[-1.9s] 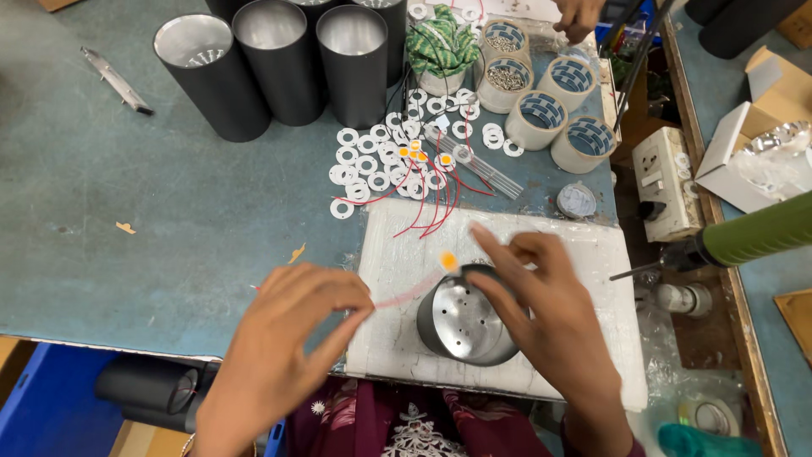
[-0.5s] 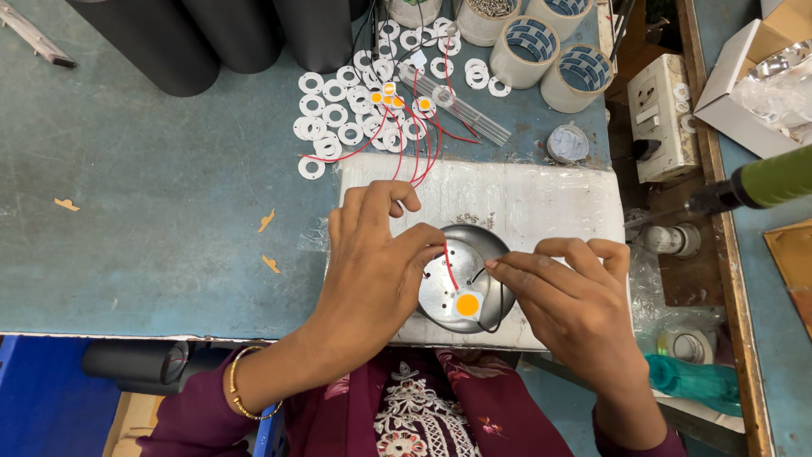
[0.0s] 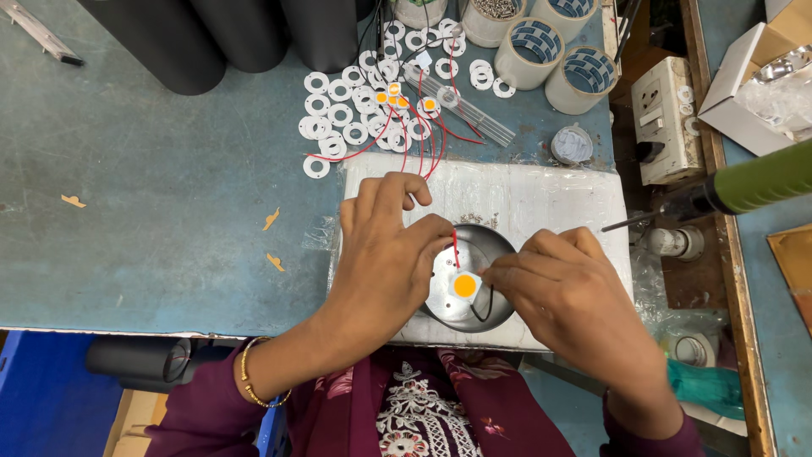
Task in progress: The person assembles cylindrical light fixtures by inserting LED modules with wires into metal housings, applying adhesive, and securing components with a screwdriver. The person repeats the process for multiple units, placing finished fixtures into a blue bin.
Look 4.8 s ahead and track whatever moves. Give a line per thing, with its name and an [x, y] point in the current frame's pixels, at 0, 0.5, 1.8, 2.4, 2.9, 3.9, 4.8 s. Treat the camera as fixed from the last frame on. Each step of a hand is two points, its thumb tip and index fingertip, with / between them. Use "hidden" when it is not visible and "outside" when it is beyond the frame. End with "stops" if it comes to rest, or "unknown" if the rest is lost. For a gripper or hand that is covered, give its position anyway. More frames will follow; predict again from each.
yellow LED module with red and black wires: [466, 286] [468, 268] [447, 273] [459, 267] [465, 261] [459, 266] [459, 267]
left hand: [444, 248]/[448, 235] [449, 242]/[455, 227] [419, 269]/[426, 246] [432, 266]/[430, 262] [435, 268]/[431, 264] [440, 269]/[450, 261] [441, 265]/[450, 260]
right hand: [506, 292]/[490, 276] [499, 291]/[487, 282] [488, 272]/[475, 266] [490, 281]/[480, 274] [489, 270]/[486, 258] [526, 248]/[509, 206] [593, 139]/[593, 127]

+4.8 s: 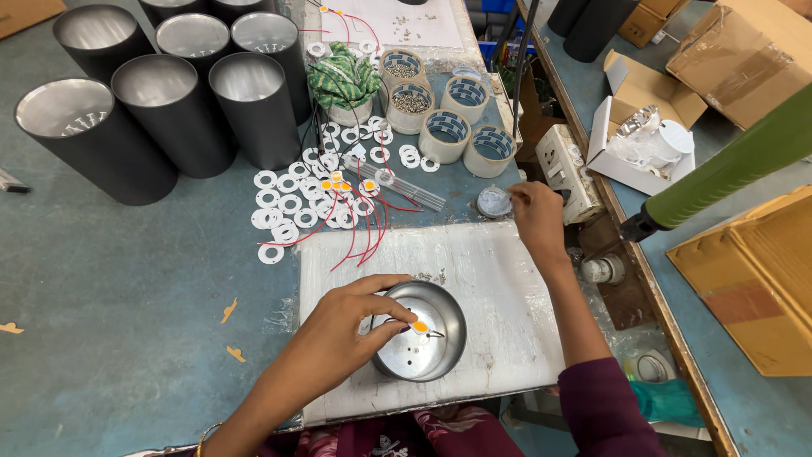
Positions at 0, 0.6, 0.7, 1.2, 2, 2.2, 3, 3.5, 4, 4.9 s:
yellow LED module with red and black wires: [419, 326] [418, 326] [417, 325] [417, 325] [417, 325] [417, 325] [421, 323] [416, 304] [418, 294] [413, 290]
small flat adhesive applicator strip: [502, 198] [504, 199] [503, 198] [499, 192] [497, 201] [499, 199] [508, 199] [506, 207] [473, 293] [425, 301]
left hand: [403, 327]/[410, 321] [402, 327]/[409, 321] [402, 328]/[409, 322] [403, 326]/[410, 320] [401, 326]/[408, 320] [402, 326]/[407, 320] [404, 328]/[407, 315] [407, 315]/[408, 300] [400, 308]/[401, 309] [390, 296]/[394, 315]
right hand: [514, 196]/[512, 187] [519, 189]/[518, 178] [512, 191]/[513, 178] [507, 191]/[507, 186] [506, 201]/[500, 194] [503, 197]/[499, 196] [518, 197]/[517, 195] [519, 209]/[515, 203] [485, 305]/[485, 290] [451, 333]/[441, 313]

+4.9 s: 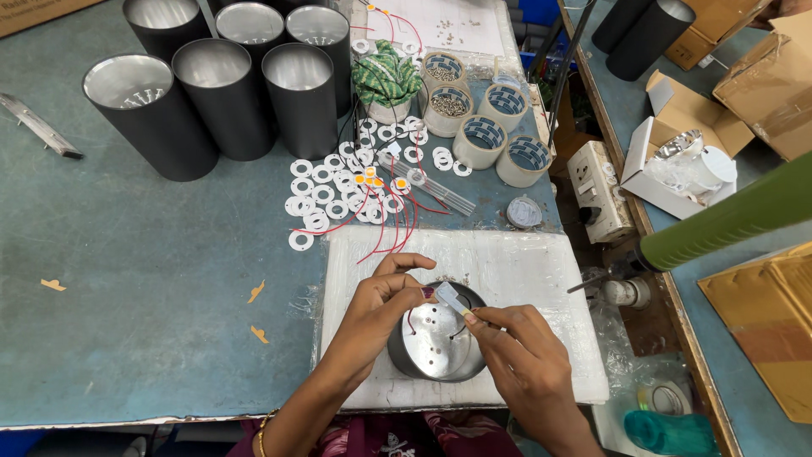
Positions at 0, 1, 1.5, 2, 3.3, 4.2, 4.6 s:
yellow LED module with red and black wires: [444, 292] [443, 294] [447, 294] [448, 296] [459, 324] [438, 327] [445, 325]
left hand: [421, 295]/[422, 315] [419, 295]/[428, 311] [423, 298]/[425, 316] [425, 299]/[426, 317] [438, 331]/[442, 323] [407, 330]/[411, 324] [416, 329]/[419, 323]
right hand: [479, 338]/[471, 317] [519, 339]/[503, 316] [496, 303]/[489, 294] [496, 306]/[489, 301] [492, 339]/[487, 318] [460, 341]/[457, 331] [473, 339]/[463, 328]

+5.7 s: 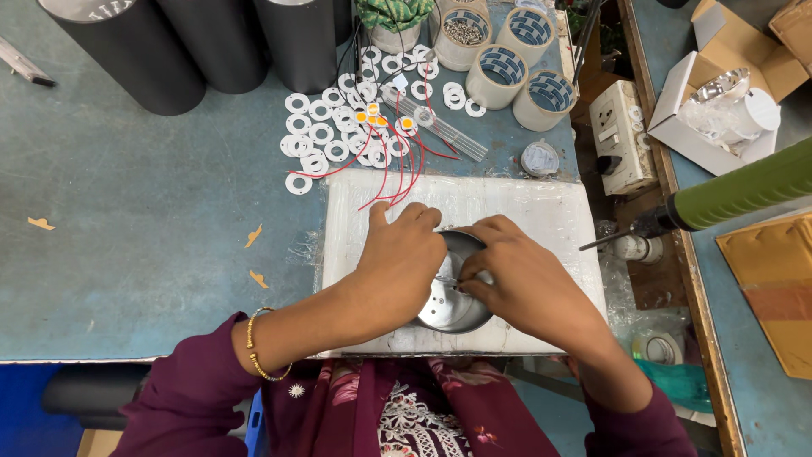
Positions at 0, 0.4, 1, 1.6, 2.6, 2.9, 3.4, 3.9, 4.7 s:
left hand: [414, 278]/[427, 267] [421, 290]/[433, 274] [433, 294]/[432, 273] [437, 283]/[443, 260] [429, 275]/[437, 258] [430, 286]/[434, 261] [426, 269]/[435, 257] [427, 284]/[433, 260] [431, 275]/[438, 257]
right hand: [469, 294]/[465, 283] [467, 288]/[459, 283] [493, 304]/[481, 268] [477, 338]/[458, 290] [469, 349]/[459, 292] [469, 362]/[463, 297] [464, 356]/[458, 292] [468, 350]/[457, 292] [470, 353]/[457, 291]

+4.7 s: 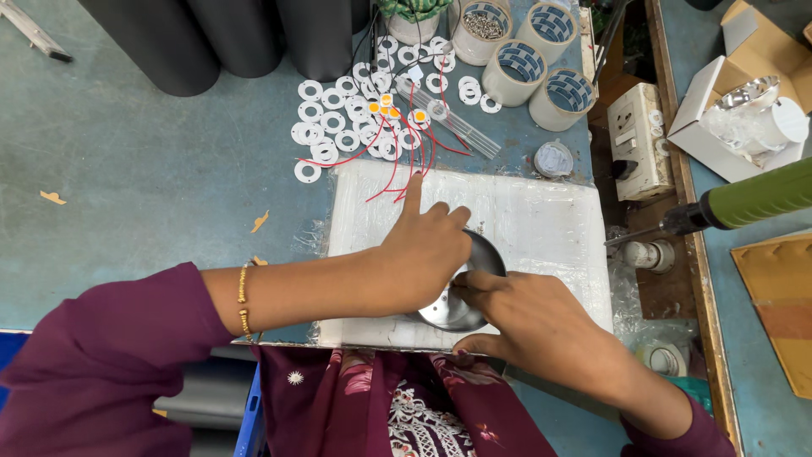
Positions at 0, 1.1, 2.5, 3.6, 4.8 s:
left hand: [432, 270]/[440, 254] [433, 279]/[435, 260] [449, 263]/[450, 255] [395, 261]/[399, 216] [431, 278]/[438, 266]
right hand: [466, 352]/[456, 289] [460, 358]/[464, 297] [475, 332]/[450, 290] [537, 274]/[531, 268] [536, 271]/[529, 265]

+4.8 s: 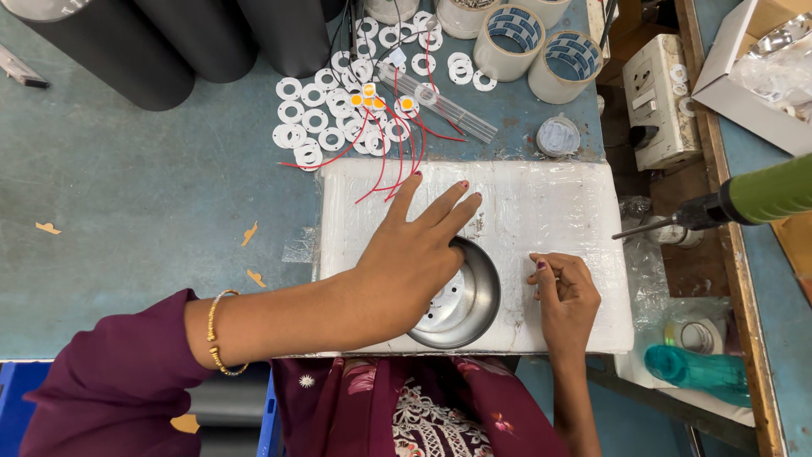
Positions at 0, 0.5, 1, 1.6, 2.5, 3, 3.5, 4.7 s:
tiny metal screw: hidden hidden hidden hidden hidden hidden [523, 231] [584, 263]
right hand: [542, 264]/[536, 257] [540, 264]/[532, 258] [540, 264]/[532, 258] [536, 262]/[530, 254] [487, 233]/[491, 223] [481, 229]/[484, 216] [525, 232]/[531, 226] [582, 267]/[598, 264]

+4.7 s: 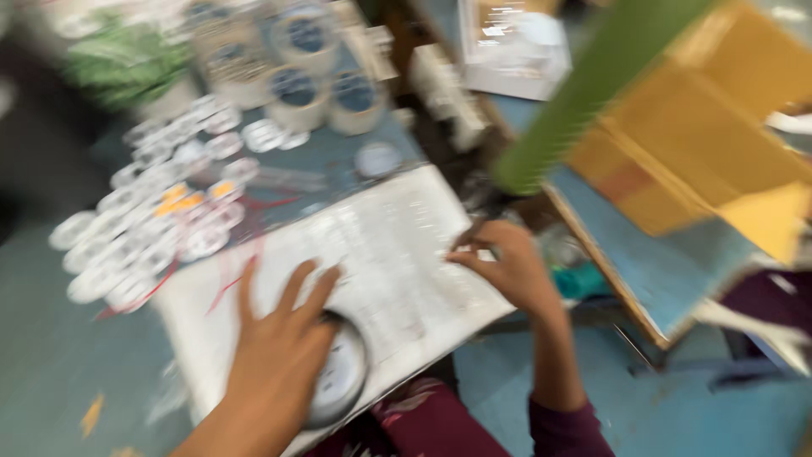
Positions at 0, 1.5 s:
black cylindrical metal housing: [326, 368] [305, 375]
green electric screwdriver: [584, 89] [514, 279]
left hand: [315, 356]/[323, 342] [347, 340]/[345, 325]
right hand: [449, 259]/[460, 251] [541, 316]/[510, 275]

